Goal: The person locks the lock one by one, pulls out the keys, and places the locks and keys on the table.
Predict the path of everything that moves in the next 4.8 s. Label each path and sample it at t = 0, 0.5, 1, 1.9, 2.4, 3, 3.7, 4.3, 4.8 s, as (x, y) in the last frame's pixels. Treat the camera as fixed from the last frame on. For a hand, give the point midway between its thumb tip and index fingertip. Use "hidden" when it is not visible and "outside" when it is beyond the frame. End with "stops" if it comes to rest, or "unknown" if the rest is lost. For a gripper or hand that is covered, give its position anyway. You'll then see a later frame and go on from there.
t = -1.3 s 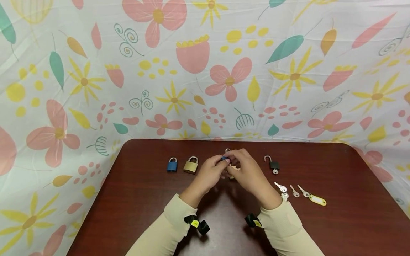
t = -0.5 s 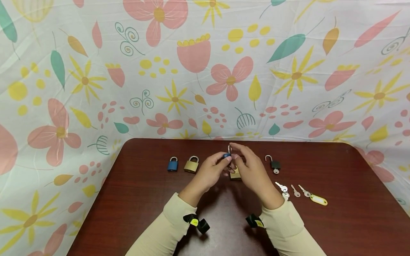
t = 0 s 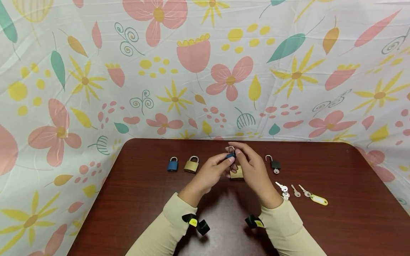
small blue padlock: (230, 154) (231, 155) (228, 153) (226, 151) (215, 144) (219, 147) stops
small silver key: (230, 166) (231, 167) (229, 166) (223, 157) (220, 153) (227, 154) (226, 155) stops
left hand: (242, 159) (244, 158) (241, 158) (237, 153) (229, 145) (230, 149) (231, 149) (230, 150) (226, 148)
right hand: (238, 147) (238, 148) (236, 148) (235, 146) (232, 155) (232, 154) stops

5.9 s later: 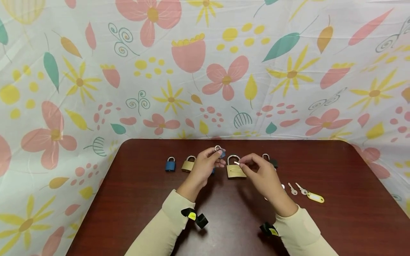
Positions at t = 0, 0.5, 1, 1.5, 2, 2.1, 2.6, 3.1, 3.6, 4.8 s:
small blue padlock: (220, 152) (232, 155) (239, 156) (249, 159) (253, 165) stops
small silver key: (238, 164) (245, 184) (244, 203) (245, 205) stops
left hand: (231, 152) (240, 154) (247, 155) (256, 159) (259, 165) (260, 165) (257, 165) (253, 162) (236, 163) (221, 162)
right hand: (246, 164) (253, 185) (252, 200) (253, 205) (254, 206) (254, 205) (252, 202) (261, 182) (272, 163) (277, 164)

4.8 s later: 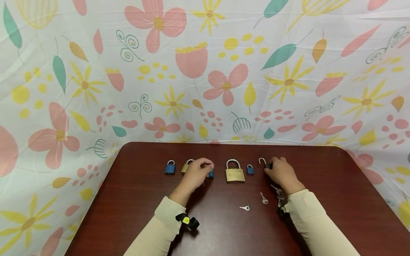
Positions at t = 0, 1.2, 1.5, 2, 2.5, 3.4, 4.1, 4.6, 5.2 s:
black padlock: (268, 166) (231, 172) (230, 170) (227, 167) (228, 169) (226, 168) (221, 167) (219, 164) (210, 157)
left hand: (220, 165) (228, 168) (225, 169) (225, 165) (226, 168) (228, 167) (225, 161) (222, 158) (214, 152)
right hand: (275, 168) (237, 173) (234, 170) (232, 168) (233, 170) (233, 169) (234, 171) stops

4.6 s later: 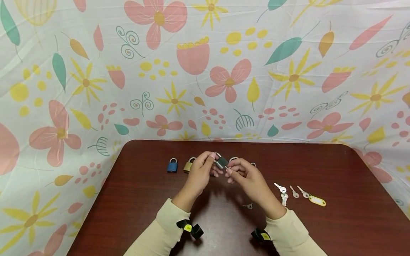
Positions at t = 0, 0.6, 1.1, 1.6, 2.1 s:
black padlock: (221, 162) (212, 155) (193, 149) (172, 148) (163, 157)
round-headed silver key: (227, 169) (226, 167) (228, 177) (225, 187) (225, 199)
left hand: (225, 156) (216, 150) (200, 144) (179, 144) (172, 153)
right hand: (235, 169) (234, 171) (234, 176) (231, 186) (231, 194)

